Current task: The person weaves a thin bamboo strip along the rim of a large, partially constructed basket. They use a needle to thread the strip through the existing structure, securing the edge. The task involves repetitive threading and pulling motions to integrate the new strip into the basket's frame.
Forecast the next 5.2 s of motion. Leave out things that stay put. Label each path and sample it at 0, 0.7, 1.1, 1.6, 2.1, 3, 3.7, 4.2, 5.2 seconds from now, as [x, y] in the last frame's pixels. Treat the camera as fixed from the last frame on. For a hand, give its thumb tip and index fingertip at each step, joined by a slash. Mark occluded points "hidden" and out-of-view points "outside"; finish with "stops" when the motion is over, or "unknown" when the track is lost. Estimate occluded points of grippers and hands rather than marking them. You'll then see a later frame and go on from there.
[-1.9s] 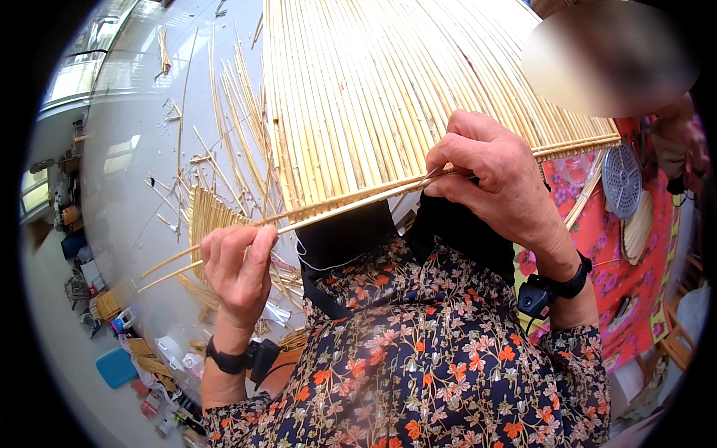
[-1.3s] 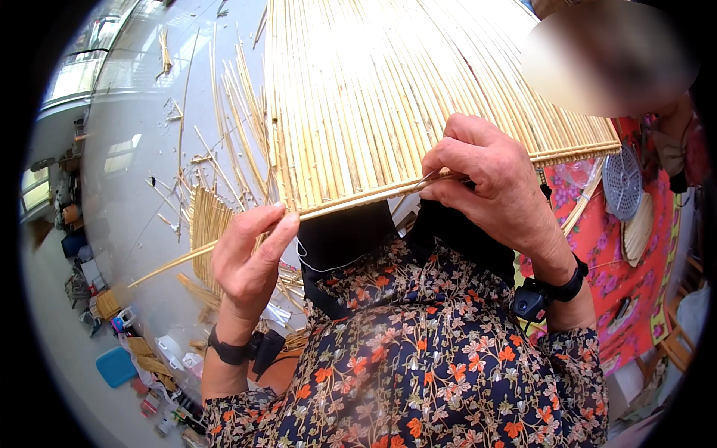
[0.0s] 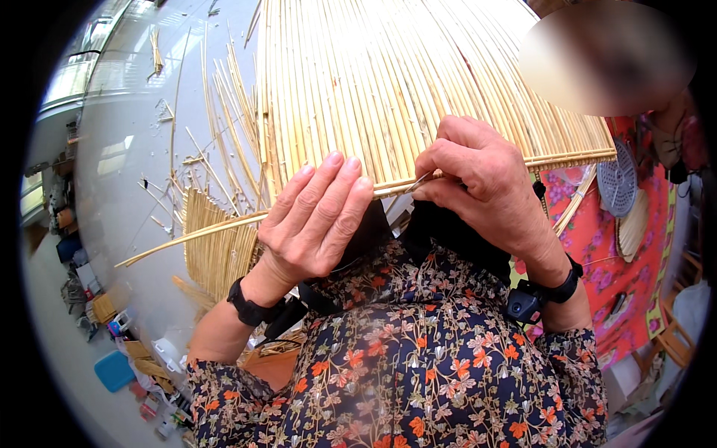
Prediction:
woven bamboo panel: [392, 81] [405, 78] [418, 66] outside outside [405, 49] [398, 92] stops
pair of long thin bamboo strips: [252, 218] [231, 232] [171, 245] [106, 254] [103, 246] [162, 275] [215, 288] stops
metal needle with white thread: [420, 180] [453, 186] [474, 190] [370, 83] [334, 47] hidden hidden hidden hidden
left hand: [347, 199]/[360, 180] [338, 192]/[349, 170] [309, 181]/[319, 144] [242, 115]/[228, 62] [233, 109]/[214, 63] [314, 193]/[318, 145] [340, 242]/[364, 214] [347, 244]/[372, 212] [358, 231]/[381, 201]
right hand: [423, 184]/[429, 172] [529, 193]/[521, 175] [477, 197]/[474, 191] [398, 112]/[392, 105] [365, 82]/[347, 67] [411, 174]/[394, 169] [426, 216]/[414, 208] [422, 213]/[416, 205] [428, 202]/[423, 193]

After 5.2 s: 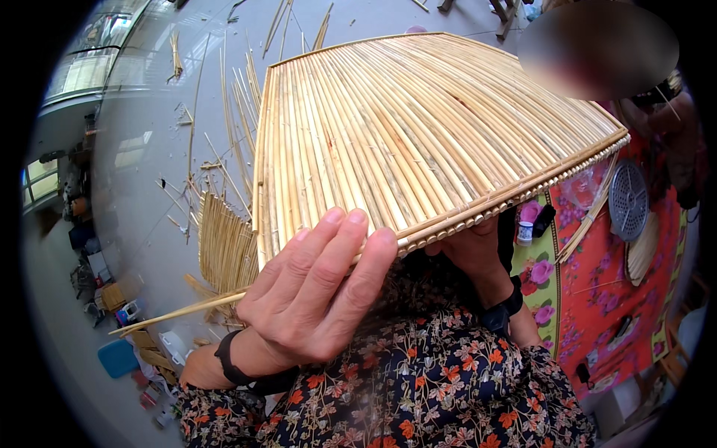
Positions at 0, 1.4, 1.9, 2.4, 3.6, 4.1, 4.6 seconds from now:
pair of long thin bamboo strips: [230, 298] [236, 301] [240, 298] [242, 286] [244, 269] [263, 265] [261, 264]
left hand: [356, 253]/[376, 229] [362, 258]/[383, 231] [364, 256]/[384, 226] [364, 243]/[385, 215] [365, 251]/[382, 226] [364, 251]/[381, 225] [360, 249]/[377, 222]
right hand: [426, 226]/[423, 217] [431, 230]/[422, 223] [460, 207]/[434, 215] [476, 226]/[467, 202] [372, 244]/[390, 238] unknown

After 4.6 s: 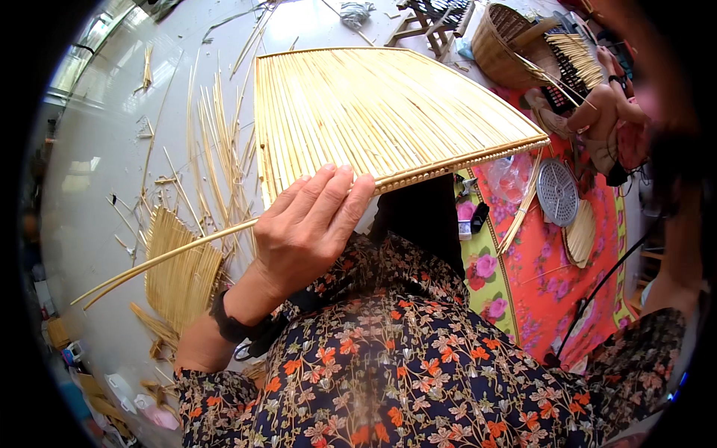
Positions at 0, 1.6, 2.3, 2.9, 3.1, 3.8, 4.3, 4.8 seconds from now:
woven bamboo panel: [370, 106] [346, 114] [350, 112] [354, 105] [355, 103] [376, 99] [391, 95] [386, 91]
pair of long thin bamboo strips: [241, 226] [234, 245] [238, 240] [242, 221] [240, 216] [232, 205] [231, 191] [229, 192]
left hand: [335, 208]/[351, 179] [343, 217]/[357, 190] [348, 216]/[359, 187] [351, 195]/[360, 170] [351, 189]/[358, 165] [341, 173]/[360, 146] [340, 162]/[362, 134] [337, 160]/[360, 131]

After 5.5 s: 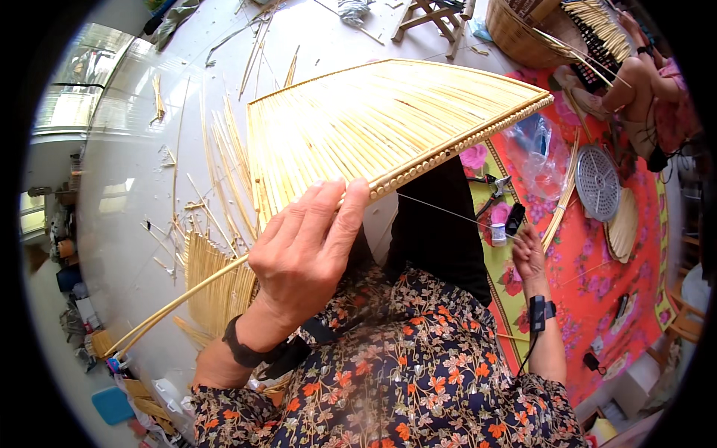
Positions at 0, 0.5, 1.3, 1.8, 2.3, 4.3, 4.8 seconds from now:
woven bamboo panel: [370, 121] [368, 120] [378, 91] [366, 62] [356, 57] [357, 120] [358, 121]
pair of long thin bamboo strips: [235, 263] [232, 271] [172, 256] [152, 248] [147, 246] [207, 265] [211, 266]
metal needle with white thread: [515, 236] [494, 224] [371, 179] [325, 135] [310, 124] hidden hidden
left hand: [344, 214]/[359, 182] [339, 217]/[355, 187] [300, 188]/[300, 143] [269, 162]/[261, 117] [261, 155]/[247, 114] [330, 231]/[335, 205] [334, 232]/[339, 208]
right hand: [534, 225]/[529, 232] [508, 210]/[505, 210] [385, 190]/[379, 183] [350, 156]/[338, 144] [334, 142]/[322, 130] [380, 221]/[368, 211] [379, 223]/[380, 216]

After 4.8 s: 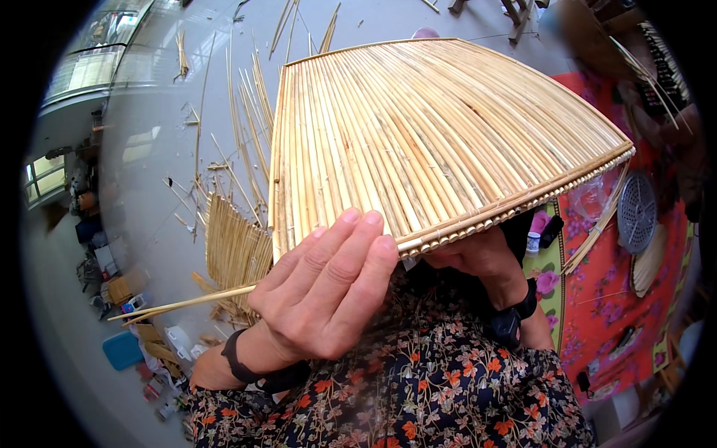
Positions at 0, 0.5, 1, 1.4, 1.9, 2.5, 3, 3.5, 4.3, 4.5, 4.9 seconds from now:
woven bamboo panel: [414, 129] [415, 129] [417, 126] [417, 125] [420, 123] [408, 121] [393, 133] [391, 138] [366, 149] stops
pair of long thin bamboo strips: [237, 291] [238, 287] [237, 287] [238, 287] [243, 278] [264, 263] [274, 265] [267, 273] [256, 283] stops
metal needle with white thread: hidden hidden hidden hidden hidden [416, 199] [367, 225] hidden hidden hidden hidden
left hand: [371, 258]/[380, 234] [373, 252]/[382, 226] [377, 250]/[388, 224] [373, 250]/[385, 225] [374, 236]/[388, 215] [390, 222]/[407, 201] [381, 236]/[395, 214] [376, 246]/[384, 227] [364, 252]/[366, 236] stops
right hand: [419, 234]/[421, 226] [428, 231]/[423, 217] [421, 229]/[412, 215] [427, 225]/[414, 211] [469, 227]/[461, 206] [419, 203]/[433, 193] [273, 28]/[310, 108] unknown

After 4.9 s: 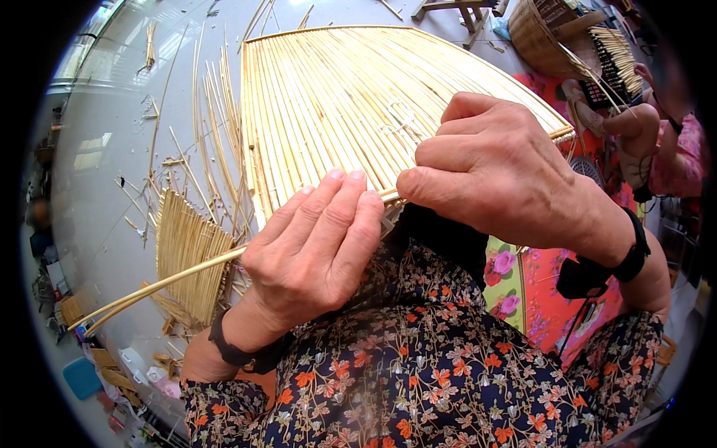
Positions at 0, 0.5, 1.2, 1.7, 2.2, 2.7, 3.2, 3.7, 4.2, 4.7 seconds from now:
woven bamboo panel: [367, 103] [371, 103] [384, 91] [383, 86] [379, 85] [389, 88] [444, 96] [451, 89] [452, 80] [425, 59]
pair of long thin bamboo strips: [231, 255] [234, 250] [243, 238] [249, 226] [250, 220] [221, 213] [205, 218] [208, 219] [204, 214] [197, 199]
left hand: [364, 214]/[363, 197] [370, 213]/[365, 192] [372, 200]/[372, 178] [370, 195]/[370, 172] [364, 189]/[369, 168] [357, 162]/[362, 141] [338, 155]/[358, 124] [331, 157]/[349, 123] [344, 156]/[354, 127] [325, 138]/[339, 103]
right hand: [430, 200]/[420, 183] [410, 216]/[426, 206] [392, 196]/[400, 182] [386, 177]/[392, 165] [385, 181]/[386, 163] [466, 17]/outside [390, 222]/[376, 210] [348, 166]/[339, 139] [364, 158]/[358, 148] [458, 163]/[456, 166]

